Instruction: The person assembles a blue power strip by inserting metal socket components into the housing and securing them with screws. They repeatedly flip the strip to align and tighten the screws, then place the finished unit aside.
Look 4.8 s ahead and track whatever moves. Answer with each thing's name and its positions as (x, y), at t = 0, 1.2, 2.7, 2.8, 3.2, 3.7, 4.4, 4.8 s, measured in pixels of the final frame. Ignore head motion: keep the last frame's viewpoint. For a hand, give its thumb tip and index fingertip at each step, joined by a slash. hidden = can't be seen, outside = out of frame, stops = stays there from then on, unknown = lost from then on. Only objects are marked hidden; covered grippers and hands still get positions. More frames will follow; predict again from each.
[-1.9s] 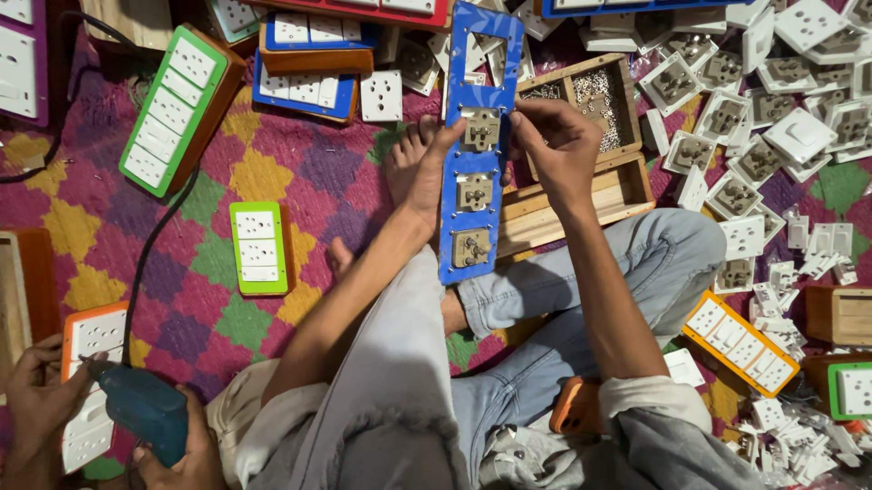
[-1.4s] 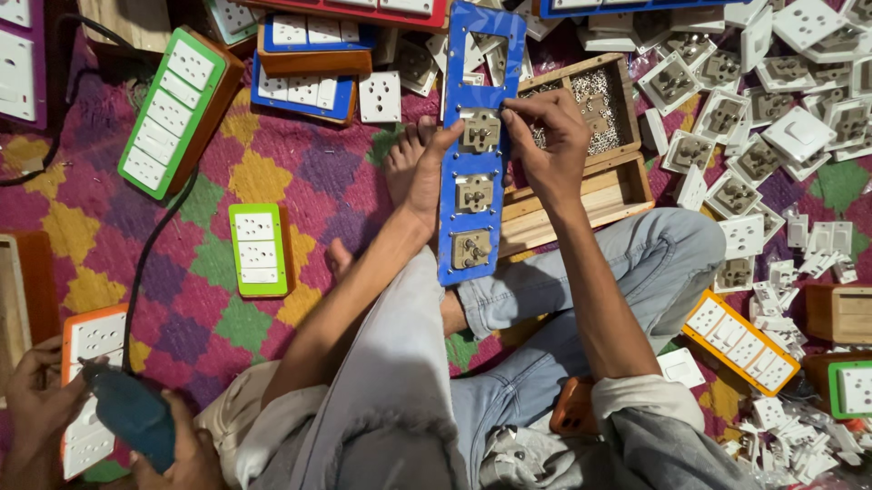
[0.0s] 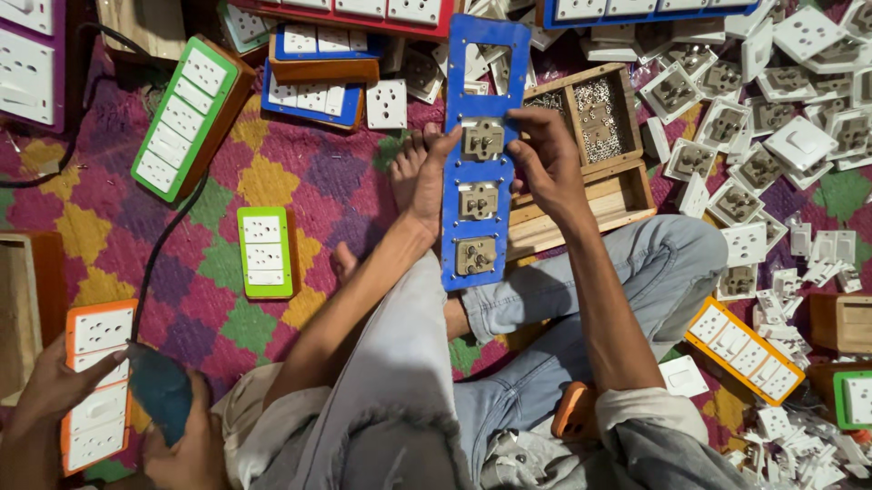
blue power strip faceplate: (481, 152) (525, 165) (455, 187) (454, 186) (451, 187) (453, 186) (446, 182) (447, 181)
white square socket module: hidden hidden hidden hidden hidden hidden (583, 100) (530, 161)
left hand: (451, 128)/(506, 141) (471, 165)/(477, 161) (459, 221)/(426, 133) (459, 219)/(426, 134) (458, 221)/(426, 135) (455, 219)/(445, 146) (453, 214)/(439, 143) (453, 215)/(438, 139)
right hand: (510, 139)/(517, 114) (533, 170)/(533, 149) (495, 221)/(484, 245) (495, 217)/(485, 239) (467, 60)/(478, 7) unknown

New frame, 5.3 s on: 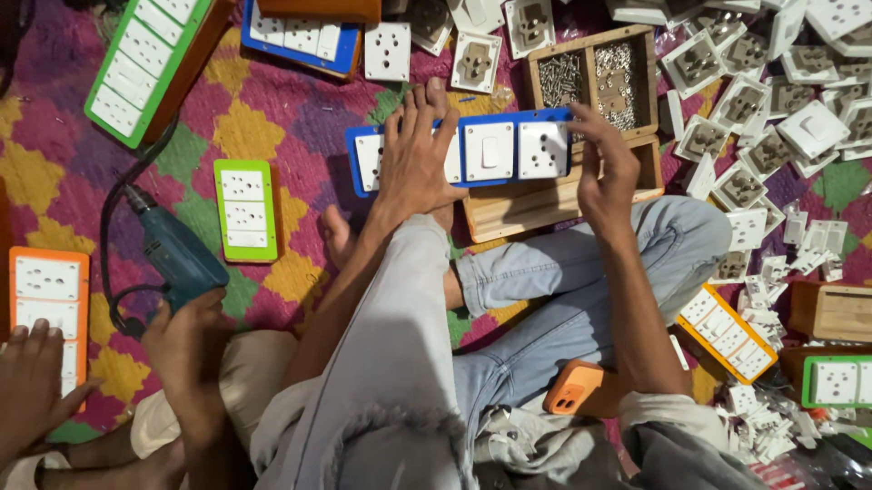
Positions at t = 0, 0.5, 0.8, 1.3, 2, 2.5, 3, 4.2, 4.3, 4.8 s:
white square socket module: (542, 150) (544, 150) (546, 154) (547, 157) (544, 151) (541, 146) (536, 153) (534, 169) stops
left hand: (460, 189)/(454, 105) (461, 188)/(459, 110) (463, 190)/(463, 113) (462, 191)/(463, 115) (460, 191)/(459, 111) (466, 188)/(454, 106) (486, 200)/(471, 109) (503, 195)/(520, 134) (500, 195)/(520, 134) (492, 199)/(528, 142)
right hand: (579, 149)/(567, 129) (542, 179)/(570, 124) (587, 110)/(577, 94) (576, 111)/(577, 107) (590, 115)/(596, 110) (567, 127)/(567, 126) (555, 135)/(555, 135) (524, 147)/(537, 141) (521, 145)/(540, 137) (566, 124)/(564, 117)

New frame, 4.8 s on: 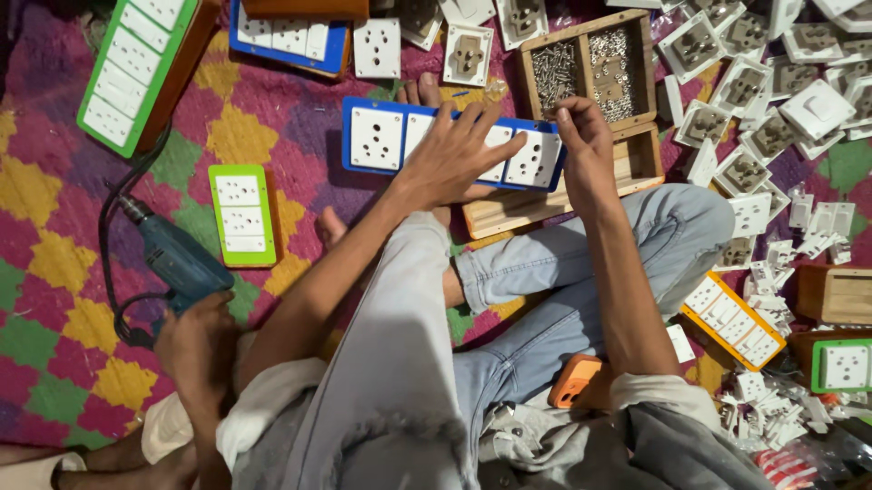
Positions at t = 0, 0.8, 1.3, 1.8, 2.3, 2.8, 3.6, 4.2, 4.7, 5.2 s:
blue power strip faceplate: (454, 144) (459, 105) (469, 134) (470, 135) (472, 135) (472, 134) (469, 136) (469, 135) (468, 135) (511, 148)
white square socket module: (533, 159) outside (474, 57) (478, 59) (478, 59) (479, 59) (470, 57) (471, 55) (471, 56) (514, 70)
left hand: (491, 192)/(525, 131) (412, 48)/(489, 51) (440, 97)/(470, 90) (438, 99)/(469, 92) (455, 98)/(440, 87) (424, 93)/(434, 90) (443, 95)/(440, 93) (439, 91)/(444, 93) (434, 92)/(435, 89) (496, 148)/(475, 96)
right hand: (563, 112)/(561, 105) (610, 103)/(604, 98) (603, 96)/(607, 93) (507, 92)/(512, 76) (499, 89)/(499, 78) (498, 85)/(500, 76) (490, 102)/(498, 75) (487, 100)/(496, 75) (489, 99)/(498, 84) (509, 128)/(527, 83)

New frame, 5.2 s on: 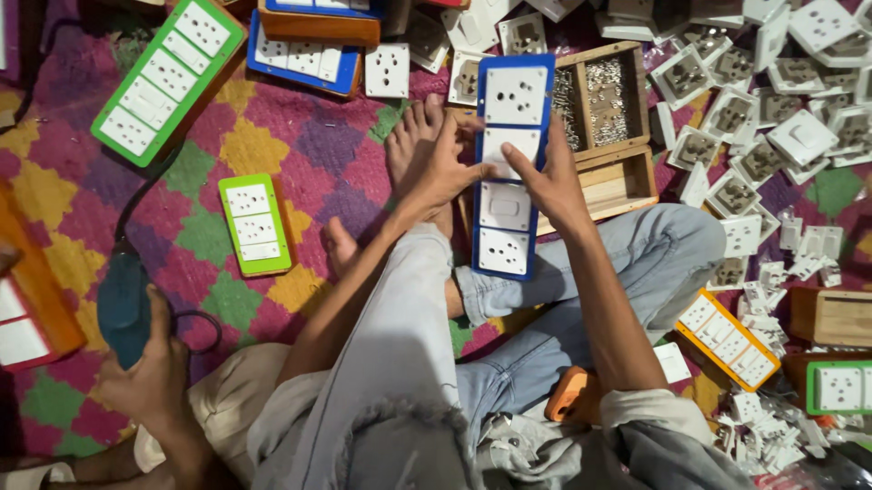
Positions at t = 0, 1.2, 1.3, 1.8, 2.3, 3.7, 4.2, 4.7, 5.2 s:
blue power strip faceplate: (511, 167) (486, 204) stops
white square socket module: (515, 95) (474, 140) stops
left hand: (497, 167)/(479, 118) (483, 153)/(474, 124) (482, 152)/(474, 121) (481, 146)/(473, 116) (483, 152)/(469, 114) (485, 151)/(470, 119) (493, 149)/(470, 115) (485, 149)/(456, 110) (483, 150)/(449, 108)
right hand: (510, 148)/(527, 107) (555, 126)/(555, 124) (555, 123)/(559, 122) (551, 119)/(555, 111) (504, 143)/(509, 140) (501, 114)/(500, 107) (501, 122)/(496, 117) (506, 143)/(494, 125) (505, 145)/(493, 132)

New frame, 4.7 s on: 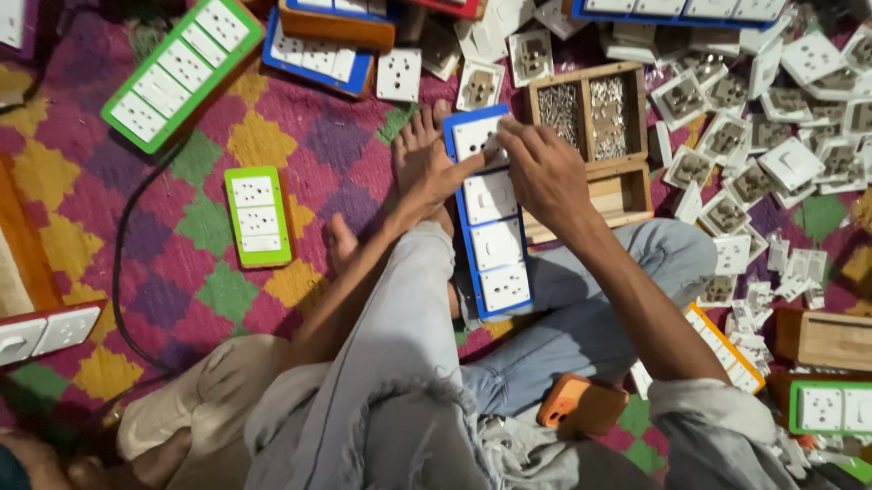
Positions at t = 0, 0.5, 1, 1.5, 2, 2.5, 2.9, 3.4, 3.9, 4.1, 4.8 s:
blue power strip faceplate: (490, 211) (488, 214) (487, 211) (492, 212) (481, 219) stops
white square socket module: (480, 144) (477, 146) (479, 147) (488, 144) (485, 147) (496, 156) (502, 166) stops
left hand: (491, 158)/(464, 119) (488, 159)/(458, 117) (494, 165)/(470, 120) (504, 187)/(499, 123) (511, 185)/(475, 107) (496, 177)/(489, 145) (489, 181)/(490, 146) stops
right hand: (512, 152)/(503, 134) (511, 154)/(500, 140) (502, 185)/(514, 142) (492, 207)/(506, 162) (475, 224)/(496, 183) (556, 163)/(553, 155) (610, 138)/(609, 130) (594, 120)/(601, 117) (506, 143)/(505, 134) stops

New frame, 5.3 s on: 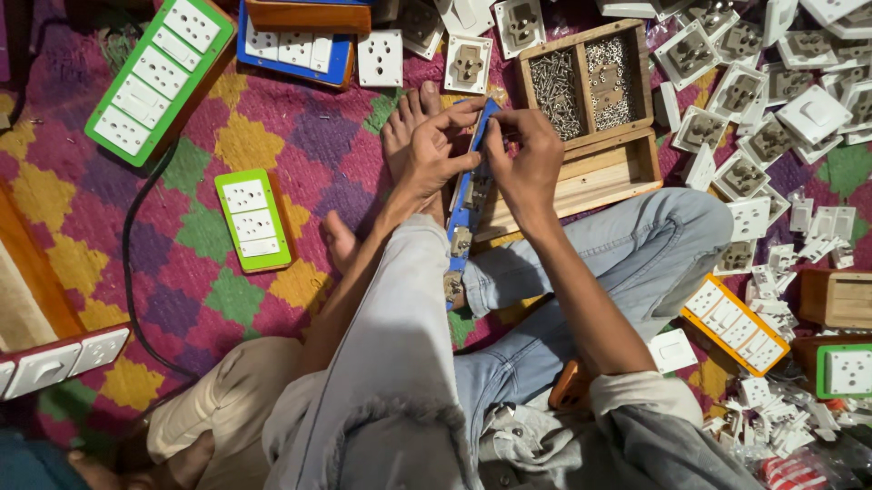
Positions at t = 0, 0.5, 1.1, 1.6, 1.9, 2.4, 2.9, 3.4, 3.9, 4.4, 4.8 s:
right hand: (493, 121)/(498, 115) (504, 99)/(513, 105) (491, 113)/(495, 96) (495, 108)/(499, 96) (491, 125)/(497, 115) (495, 112)/(500, 120) (495, 113)/(506, 99) (495, 108)/(507, 91) (498, 104)/(508, 91) (496, 101)/(507, 88) (490, 113)/(507, 96)

